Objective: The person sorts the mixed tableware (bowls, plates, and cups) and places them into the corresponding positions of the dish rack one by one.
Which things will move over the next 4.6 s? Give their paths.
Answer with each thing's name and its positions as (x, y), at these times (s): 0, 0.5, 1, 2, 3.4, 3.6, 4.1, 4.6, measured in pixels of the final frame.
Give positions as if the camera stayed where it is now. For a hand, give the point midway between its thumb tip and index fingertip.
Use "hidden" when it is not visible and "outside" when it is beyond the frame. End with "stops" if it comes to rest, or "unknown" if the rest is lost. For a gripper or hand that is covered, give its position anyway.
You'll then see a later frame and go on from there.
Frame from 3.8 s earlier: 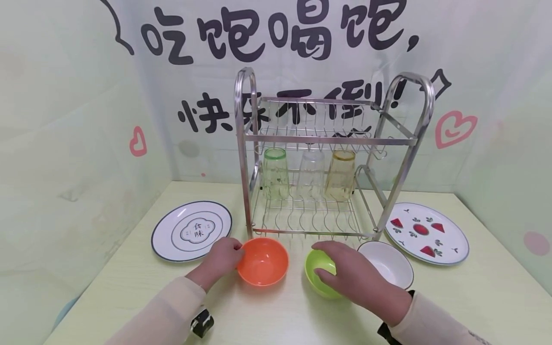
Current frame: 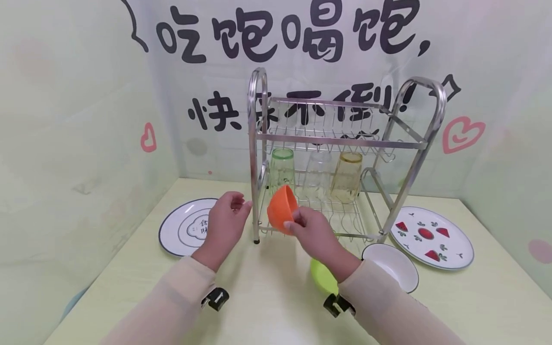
orange plastic bowl: (283, 209) (281, 200) (276, 199) (273, 205) stops
left hand: (241, 200) (243, 183) (246, 175) (249, 175) (250, 176) (250, 176) (250, 176) (244, 176)
right hand: (279, 225) (277, 209) (273, 205) (269, 208) (265, 209) (265, 209) (265, 210) (275, 200)

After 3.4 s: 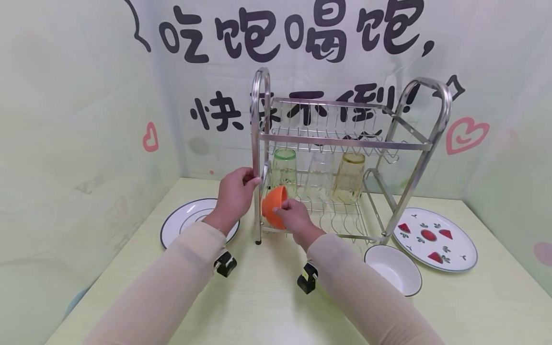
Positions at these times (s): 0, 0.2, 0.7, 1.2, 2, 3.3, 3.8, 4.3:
green plastic bowl: (338, 276) (338, 276) (338, 276) (338, 276) (338, 276) (338, 276) (338, 276) (351, 276)
left hand: (252, 177) (252, 177) (252, 177) (247, 176) (242, 198) (290, 248) (303, 255) (310, 261)
right hand: (267, 210) (267, 210) (267, 210) (277, 201) (298, 213) (337, 244) (344, 251) (347, 259)

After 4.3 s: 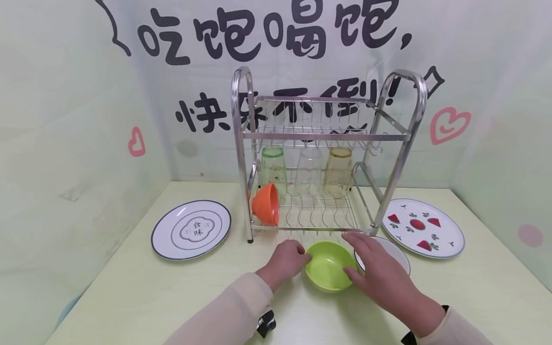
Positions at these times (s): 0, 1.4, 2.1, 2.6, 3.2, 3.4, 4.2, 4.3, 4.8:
green plastic bowl: (329, 266) (312, 270) (302, 266) (299, 263) (299, 258) (300, 254) (304, 239) (304, 236) (304, 218)
left hand: (300, 257) (282, 263) (272, 256) (269, 253) (268, 247) (272, 237) (249, 211) (245, 208) (234, 194)
right hand: (335, 252) (315, 288) (304, 289) (300, 291) (299, 285) (299, 281) (306, 258) (306, 254) (304, 230)

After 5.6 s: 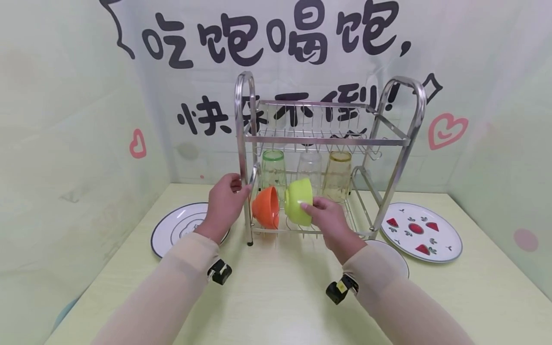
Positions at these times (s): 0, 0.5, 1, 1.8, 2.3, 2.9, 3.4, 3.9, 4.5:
left hand: (239, 181) (242, 181) (242, 184) (243, 184) (242, 184) (242, 184) (243, 186) (238, 194) (238, 202)
right hand: (294, 203) (289, 203) (287, 204) (286, 208) (284, 208) (284, 209) (286, 211) (295, 211) (310, 219)

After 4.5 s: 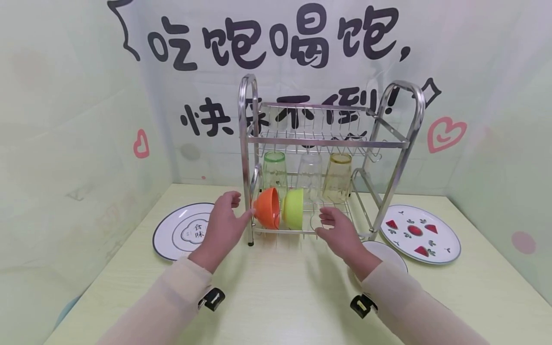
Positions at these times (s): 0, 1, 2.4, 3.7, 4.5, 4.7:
white bowl with dark rim: (381, 265) (381, 265) (381, 265) (379, 267) (357, 269) (348, 270)
left hand: (240, 202) (252, 224) (258, 237) (266, 250) (277, 255) (281, 255)
right hand: (311, 219) (343, 247) (380, 252) (384, 260) (360, 257) (352, 256)

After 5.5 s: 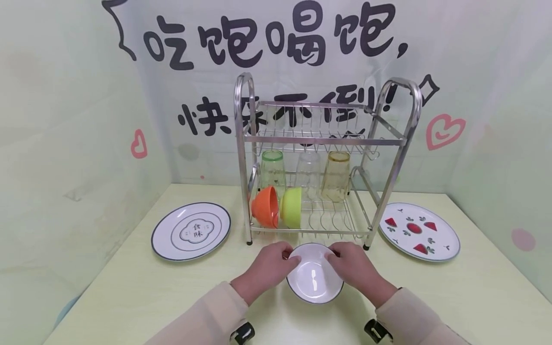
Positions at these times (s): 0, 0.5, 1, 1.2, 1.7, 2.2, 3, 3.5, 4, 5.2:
white bowl with dark rim: (315, 273) (311, 274) (309, 271) (307, 269) (300, 265) (300, 263) (302, 262) (303, 260) (308, 256) (327, 220)
left hand: (290, 257) (285, 257) (283, 257) (280, 256) (271, 254) (271, 251) (271, 250) (273, 249) (279, 236) (237, 199)
right hand: (318, 255) (314, 255) (311, 255) (311, 252) (310, 254) (293, 284) (292, 291) (292, 289) (296, 284) (324, 235)

